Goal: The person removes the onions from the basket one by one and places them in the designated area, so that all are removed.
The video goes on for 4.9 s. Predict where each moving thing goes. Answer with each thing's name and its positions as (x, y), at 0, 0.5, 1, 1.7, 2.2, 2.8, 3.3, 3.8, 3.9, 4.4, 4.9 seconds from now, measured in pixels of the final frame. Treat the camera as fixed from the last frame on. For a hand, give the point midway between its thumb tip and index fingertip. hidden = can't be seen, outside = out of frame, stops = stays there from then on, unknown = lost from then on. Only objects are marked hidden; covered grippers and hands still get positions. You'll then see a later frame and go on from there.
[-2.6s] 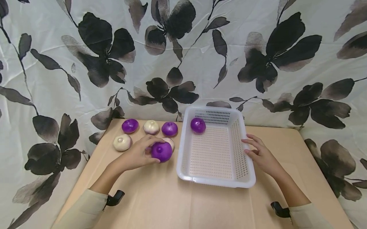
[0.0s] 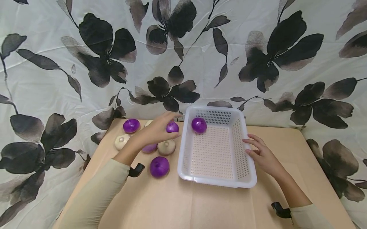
glossy purple onion: (199, 125) (199, 125) (199, 125) (201, 124) (203, 125) (204, 126) (206, 122) (204, 116) (202, 115) (181, 116) (154, 130)
left hand: (180, 125) (199, 115) (204, 115) (204, 120) (204, 124) (206, 125) (207, 120) (205, 114) (204, 113) (183, 114) (154, 129)

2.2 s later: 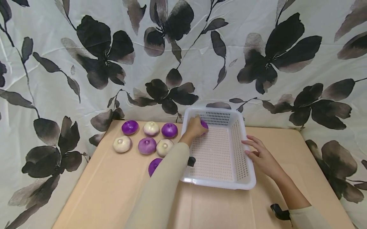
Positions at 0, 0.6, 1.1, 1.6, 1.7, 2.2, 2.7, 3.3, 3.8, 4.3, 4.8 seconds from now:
glossy purple onion: (201, 127) (203, 128) (204, 123) (203, 118) (200, 117) (179, 118) (152, 132) (136, 148) (134, 162) (136, 166) (136, 165)
left hand: (203, 125) (205, 127) (205, 121) (204, 116) (202, 115) (181, 116) (152, 131) (137, 148) (133, 162) (136, 165) (135, 165)

